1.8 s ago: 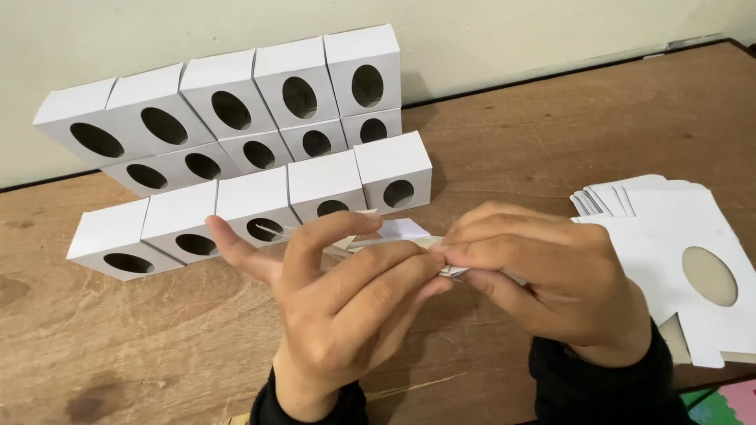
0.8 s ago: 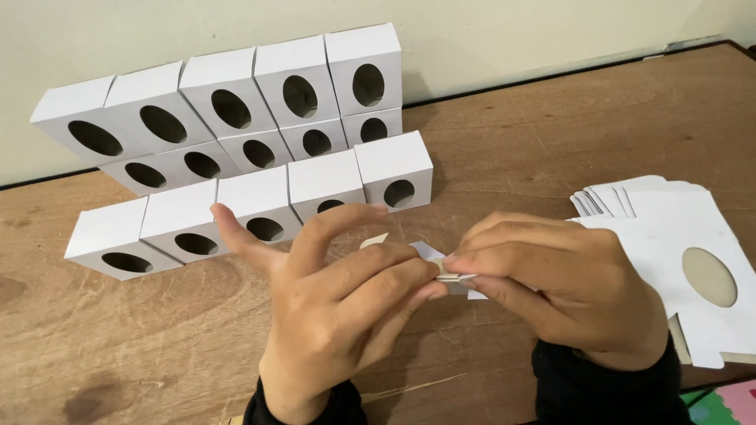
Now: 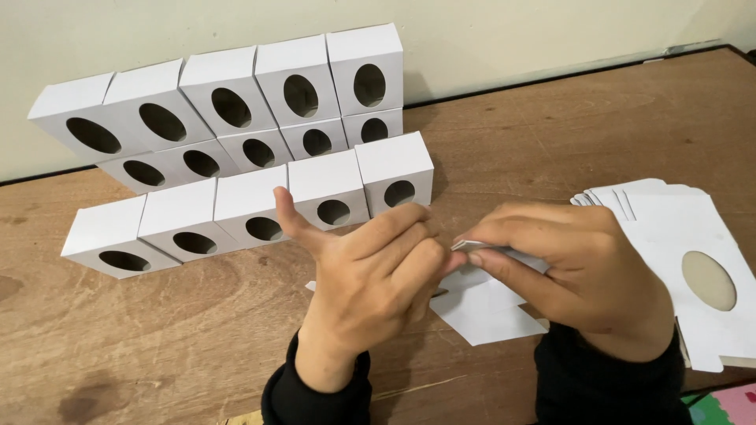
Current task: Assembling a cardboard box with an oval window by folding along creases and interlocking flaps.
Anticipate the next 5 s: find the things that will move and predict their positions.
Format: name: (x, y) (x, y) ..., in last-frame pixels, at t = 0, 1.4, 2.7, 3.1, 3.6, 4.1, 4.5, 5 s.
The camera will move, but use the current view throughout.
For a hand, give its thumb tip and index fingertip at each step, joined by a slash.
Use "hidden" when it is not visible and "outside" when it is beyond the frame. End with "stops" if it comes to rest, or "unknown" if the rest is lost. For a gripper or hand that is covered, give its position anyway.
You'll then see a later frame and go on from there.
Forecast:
flat white cardboard box with oval window: (455, 281) (453, 284) (464, 291) (469, 279) (481, 291) (477, 277) (490, 294) (460, 130)
left hand: (459, 253)/(423, 266) (455, 256)/(422, 259) (464, 251)/(423, 259) (460, 256)/(424, 265) (482, 262)/(440, 274) (480, 289)/(444, 280) (491, 307)/(444, 309) (365, 271)/(403, 287)
right hand: (476, 253)/(461, 250) (489, 259)/(472, 253) (503, 242)/(491, 235) (522, 244)/(506, 232) (542, 247)/(530, 229) (565, 265)/(546, 249) (603, 285)/(563, 264) (578, 195)/(611, 138)

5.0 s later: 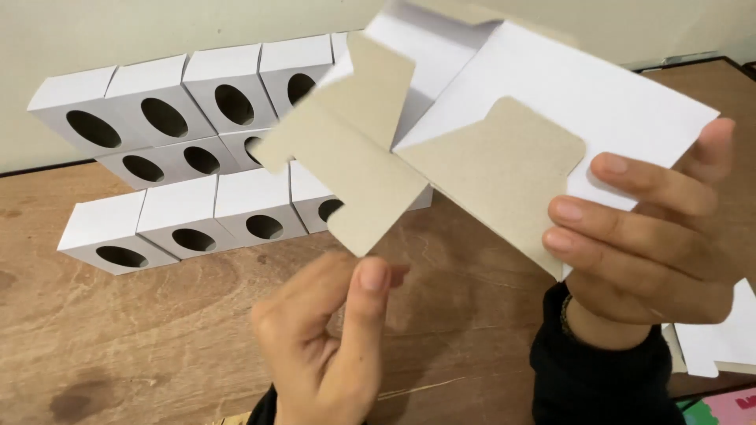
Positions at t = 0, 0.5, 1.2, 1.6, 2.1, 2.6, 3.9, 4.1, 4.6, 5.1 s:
flat white cardboard box with oval window: (467, 130) (344, 97) (318, 101) (315, 114) (333, 117) (255, 98) (466, 248) (468, 249) (454, 262) (435, 266)
left hand: (375, 263)/(410, 282) (353, 202)/(363, 201) (341, 198)/(345, 192) (317, 224)/(330, 211) (320, 201)/(328, 204) (307, 169)/(309, 181) (397, 249)/(379, 174) (392, 243)/(406, 202) (375, 234)/(395, 203) (384, 269)/(387, 215)
right hand: (582, 196)/(614, 141) (451, 300)/(477, 197) (427, 256)/(412, 235) (385, 256)/(391, 230) (363, 248)/(370, 261) (389, 253)/(397, 268) (551, 227)/(545, 171) (553, 227)/(612, 167) (534, 244)/(535, 240) (528, 217)/(477, 259)

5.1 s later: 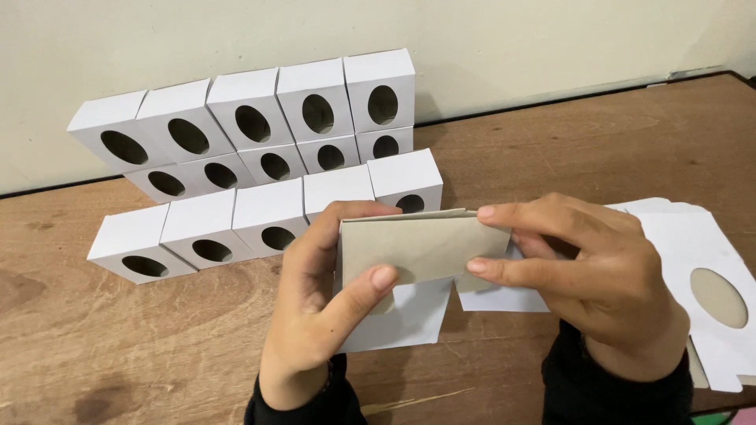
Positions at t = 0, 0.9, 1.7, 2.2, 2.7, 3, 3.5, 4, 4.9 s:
flat white cardboard box with oval window: (437, 269) (438, 258) (436, 249) (441, 237) (442, 245) (441, 243) (443, 249) (427, 258) (420, 270)
left hand: (391, 269)/(393, 222) (421, 290)/(445, 260) (422, 270)/(441, 259) (442, 266)/(446, 252) (442, 266)/(448, 267) (436, 255)/(439, 257) (438, 266)/(453, 269) (450, 279)/(465, 285) (469, 300)/(480, 297)
right hand: (523, 224)/(477, 263) (464, 274)/(459, 246) (457, 262)/(459, 248) (460, 244)/(461, 242) (470, 249)/(466, 250) (455, 245)/(459, 240) (466, 260)/(469, 259) (466, 276)/(474, 278) (469, 290)/(501, 292)

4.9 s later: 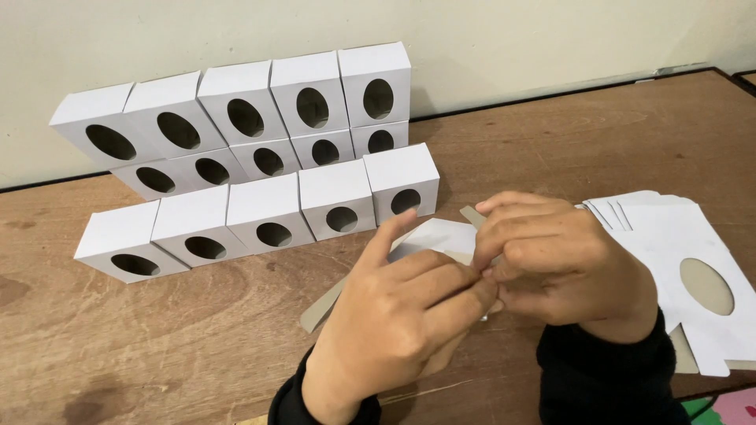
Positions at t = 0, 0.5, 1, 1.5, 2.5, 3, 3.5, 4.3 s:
flat white cardboard box with oval window: (428, 266) (457, 350) (471, 346) (486, 343) (447, 295) (436, 289) (429, 285) (430, 266)
right hand: (477, 284)/(508, 287) (558, 379)/(587, 373) unknown

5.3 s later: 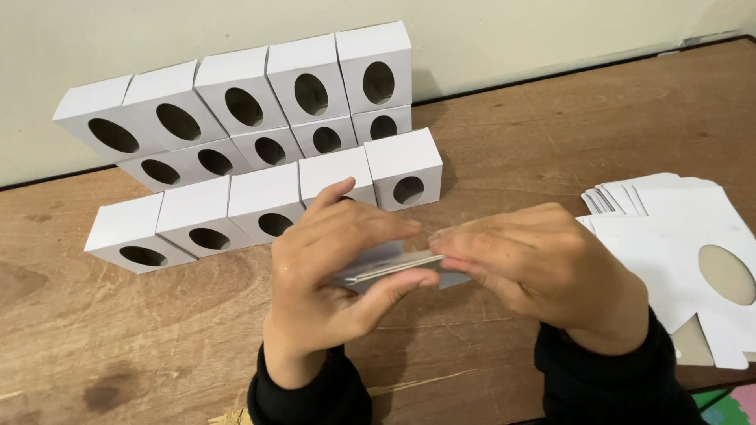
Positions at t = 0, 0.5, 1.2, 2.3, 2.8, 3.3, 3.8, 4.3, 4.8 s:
flat white cardboard box with oval window: (408, 266) (426, 250) (433, 231) (424, 219) (426, 226) (427, 230) (441, 312) (433, 260) (432, 261)
left hand: (441, 279)/(414, 238) (422, 249)/(408, 250) (434, 221)/(418, 217) (430, 236)/(426, 230) (430, 224)/(409, 221) (433, 218)/(423, 224) (448, 307)/(447, 295) (440, 266)/(415, 253) (439, 278)/(442, 274)
right hand: (448, 266)/(440, 249) (441, 254)/(434, 206) (444, 224)/(451, 211) (457, 233)/(457, 223) (440, 227)/(447, 231) (440, 231)/(436, 226) (474, 310)/(458, 302) (450, 255)/(456, 245) (456, 273)/(459, 264)

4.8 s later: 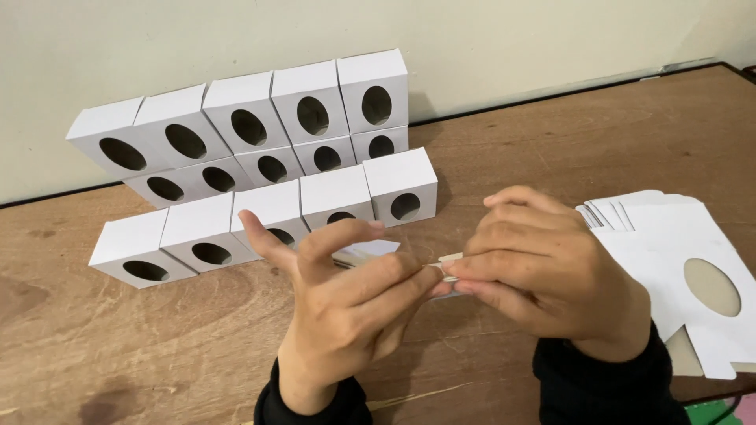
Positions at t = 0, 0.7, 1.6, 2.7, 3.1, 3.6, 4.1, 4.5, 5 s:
flat white cardboard box with oval window: (428, 269) (431, 296) (428, 289) (441, 303) (439, 303) (436, 308) (435, 302) (433, 297) (491, 322)
left hand: (434, 284)/(437, 282) (440, 286)/(435, 257) (420, 261)/(402, 266) (416, 256)/(398, 259) (417, 250)/(416, 255) (412, 263)/(410, 261) (367, 249)/(383, 241) (366, 241)/(358, 262) (478, 309)/(432, 299)
right hand: (450, 281)/(453, 272) (443, 276)/(453, 271) (435, 274)/(457, 263) (443, 275)/(481, 278) (433, 272)/(476, 275) (435, 281)/(483, 287) (452, 264)/(491, 271) (446, 267)/(489, 272) (525, 298)/(569, 290)

